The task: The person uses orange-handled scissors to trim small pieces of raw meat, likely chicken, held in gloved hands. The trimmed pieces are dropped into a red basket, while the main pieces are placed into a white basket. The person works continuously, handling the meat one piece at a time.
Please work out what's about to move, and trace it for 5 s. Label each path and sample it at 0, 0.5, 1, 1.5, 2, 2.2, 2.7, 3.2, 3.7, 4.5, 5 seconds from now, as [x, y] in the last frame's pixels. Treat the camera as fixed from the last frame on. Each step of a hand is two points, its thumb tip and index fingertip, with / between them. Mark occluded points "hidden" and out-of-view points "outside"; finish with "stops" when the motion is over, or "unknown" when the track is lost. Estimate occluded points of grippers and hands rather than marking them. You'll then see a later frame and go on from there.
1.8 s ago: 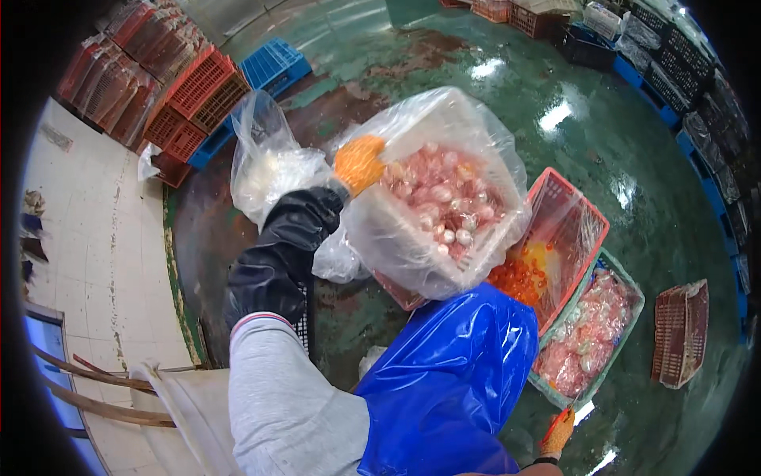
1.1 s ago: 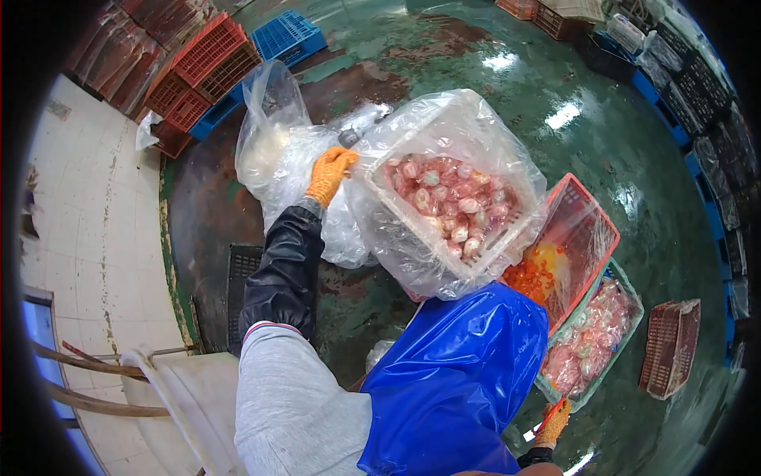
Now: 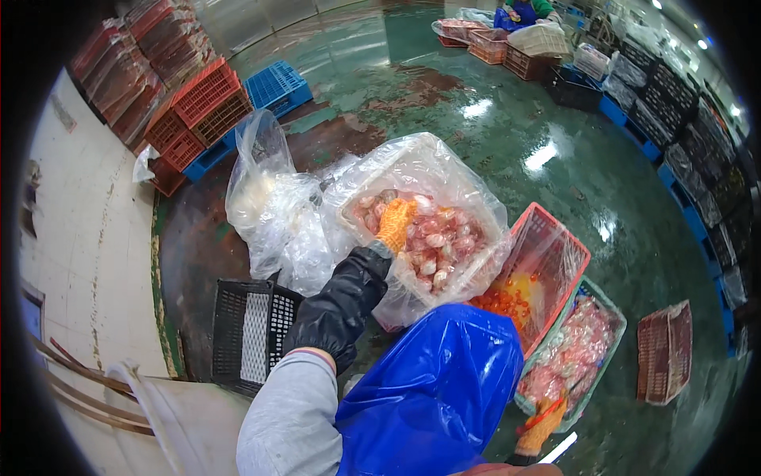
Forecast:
orange-handled scissors: [546, 412] [536, 374] [536, 374] [527, 336] [521, 334] [512, 330] [517, 325] [523, 327] [520, 342] [540, 395] [554, 374]
plastic-wrapped egg: [410, 208] [483, 307] [513, 363] [505, 311] [496, 269] [505, 272] [517, 282] [512, 283] [509, 289] hidden hidden
left hand: [417, 215]/[415, 212] [459, 317]/[474, 295] [496, 354]/[514, 337] [515, 317]/[508, 321] [493, 261]/[497, 280] [497, 267]/[499, 278] [513, 279]/[510, 283] [509, 276]/[516, 281] [520, 298]/[499, 286] [439, 252]/[425, 245] [433, 235]/[439, 234]
right hand: [548, 399]/[563, 390] [522, 366]/[550, 343] [531, 367]/[535, 345] [523, 331]/[526, 311] [523, 326]/[518, 315] [499, 335]/[507, 321] [509, 320]/[507, 315] [543, 323]/[512, 323] [527, 322]/[505, 328] [530, 393]/[533, 386] [550, 369]/[554, 357]

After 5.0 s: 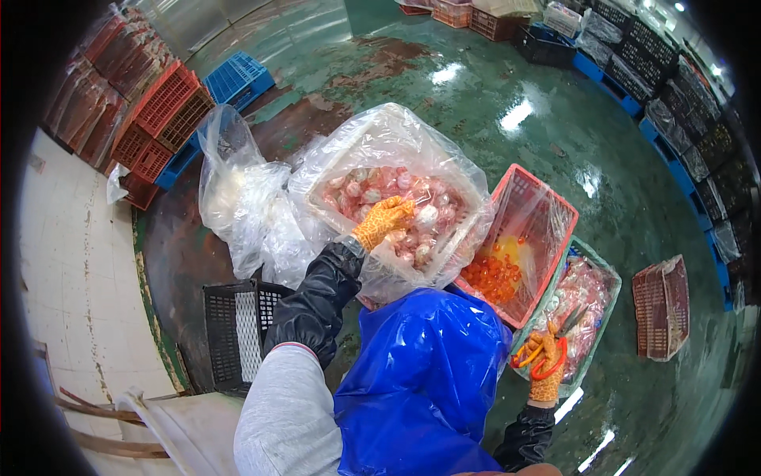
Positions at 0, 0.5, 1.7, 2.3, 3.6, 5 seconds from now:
orange-handled scissors: [551, 343] [491, 282] [521, 311] [500, 313] [546, 318] [529, 299]
plastic-wrapped egg: [424, 215] [470, 252] [473, 252] [485, 256] [571, 295] hidden
left hand: [409, 211]/[415, 209] [454, 235]/[463, 238] [474, 252]/[479, 256] [486, 259]/[488, 251] [458, 244]/[443, 231] [490, 286]/[496, 263]
right hand: [546, 338]/[549, 325] [499, 290]/[510, 267] [520, 305]/[518, 287] [485, 312]/[488, 295] [548, 312]/[539, 300] [516, 296]/[521, 280]

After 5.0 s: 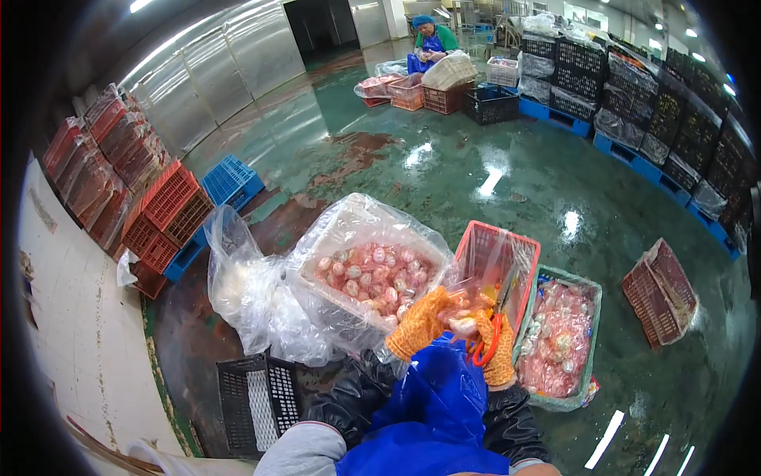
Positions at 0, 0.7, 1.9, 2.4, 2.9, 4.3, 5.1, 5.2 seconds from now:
orange-handled scissors: [493, 321] [468, 340] [473, 325] [476, 324] [529, 375] [478, 317] stops
plastic-wrapped egg: [464, 320] [430, 292] [452, 286] [457, 292] hidden hidden hidden hidden
left hand: [453, 318]/[457, 300] [422, 289]/[430, 290] [451, 283]/[455, 286] [459, 295]/[461, 297] [393, 288]/[373, 282] [443, 318]/[451, 314] [445, 312]/[452, 313] [444, 311]/[451, 312]
right hand: [479, 321]/[483, 309] [453, 345]/[463, 326] [490, 309]/[448, 321] [491, 308]/[460, 325] [521, 372]/[525, 363] [463, 317]/[466, 304] stops

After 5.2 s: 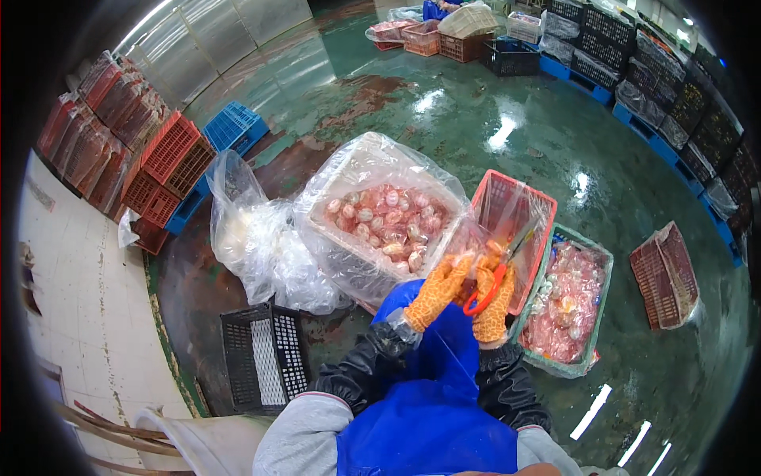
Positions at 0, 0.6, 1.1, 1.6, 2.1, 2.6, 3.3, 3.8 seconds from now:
orange-handled scissors: [499, 271] [475, 291] [479, 290] [477, 293] [530, 316] [533, 337] [469, 270] [496, 284]
plastic-wrapped egg: [468, 256] [452, 241] [462, 245] [465, 243] [558, 279] hidden hidden hidden
plastic-wrapped egg: hidden hidden hidden hidden hidden hidden [453, 243] [468, 278]
left hand: [464, 260]/[470, 261] [450, 244]/[450, 243] [451, 242]/[457, 246] [465, 245]/[455, 245] [439, 252]/[426, 240] [394, 219]/[390, 209] [424, 247]/[434, 243] [462, 270]/[471, 279]
right hand: [484, 270]/[491, 255] [456, 296]/[465, 281] [469, 290]/[464, 289] [485, 270]/[463, 285] [533, 306]/[527, 300] [531, 329]/[528, 323] [477, 275]/[488, 253] [481, 286]/[489, 267]

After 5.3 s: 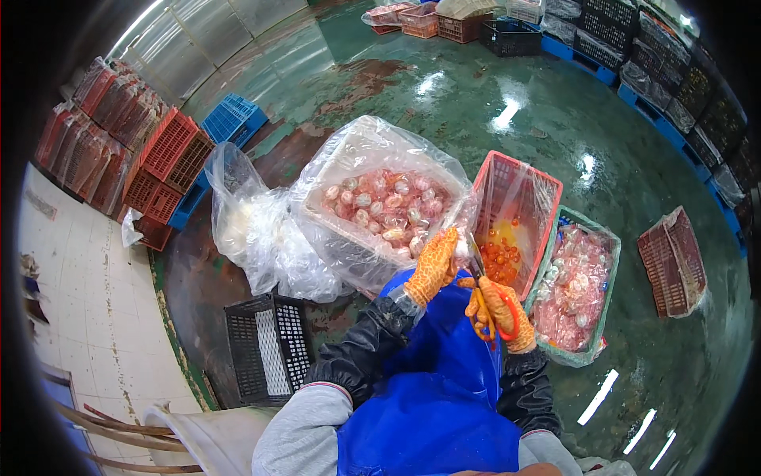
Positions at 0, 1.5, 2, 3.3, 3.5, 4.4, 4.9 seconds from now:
orange-handled scissors: [480, 283] [524, 296] [507, 271] [469, 291] [475, 284] [482, 274] [537, 309]
plastic-wrapped egg: hidden [384, 202] [455, 245] [445, 238] [457, 240] [466, 226] [556, 275]
left hand: [449, 231]/[457, 235] [382, 210]/[376, 195] [437, 232]/[455, 232] [441, 236]/[448, 241] [451, 237]/[455, 240] [468, 229]/[458, 230] [433, 239]/[417, 225]
right hand: [486, 280]/[466, 288] [521, 278]/[521, 265] [492, 262]/[500, 245] [451, 295]/[461, 276] [460, 284]/[463, 271] [493, 253]/[465, 269] [544, 301]/[536, 291]

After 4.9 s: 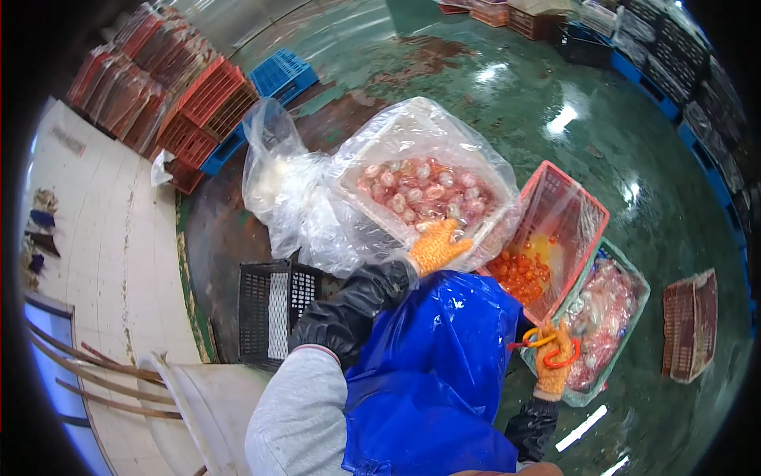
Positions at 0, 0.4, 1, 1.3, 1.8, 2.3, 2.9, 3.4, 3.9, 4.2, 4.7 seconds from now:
orange-handled scissors: [553, 340] [547, 352] [549, 333] [539, 304] [529, 314] [541, 298] [496, 315] [497, 317] [510, 307] [514, 298] [535, 307]
plastic-wrapped egg: hidden hidden [438, 211] [470, 236] [496, 272] [490, 286] [492, 252] [492, 252] [496, 257] [503, 247] [525, 257]
left hand: [467, 243]/[453, 223] [410, 213]/[401, 203] [436, 215]/[440, 209] [472, 232]/[484, 235] [497, 285]/[515, 268] [495, 278]/[498, 294] [475, 244]/[485, 275] [482, 248]/[489, 271] [494, 245]/[495, 264] [500, 241]/[502, 247] [499, 246]/[487, 243]
right hand: [562, 335]/[557, 322] [550, 344]/[551, 334] [543, 324]/[551, 309] [531, 300]/[554, 274] [519, 303]/[524, 286] [522, 290]/[537, 271] [476, 318]/[501, 293] [479, 318]/[498, 294] [518, 305]/[493, 305] [540, 285]/[489, 287] [548, 295]/[521, 295]

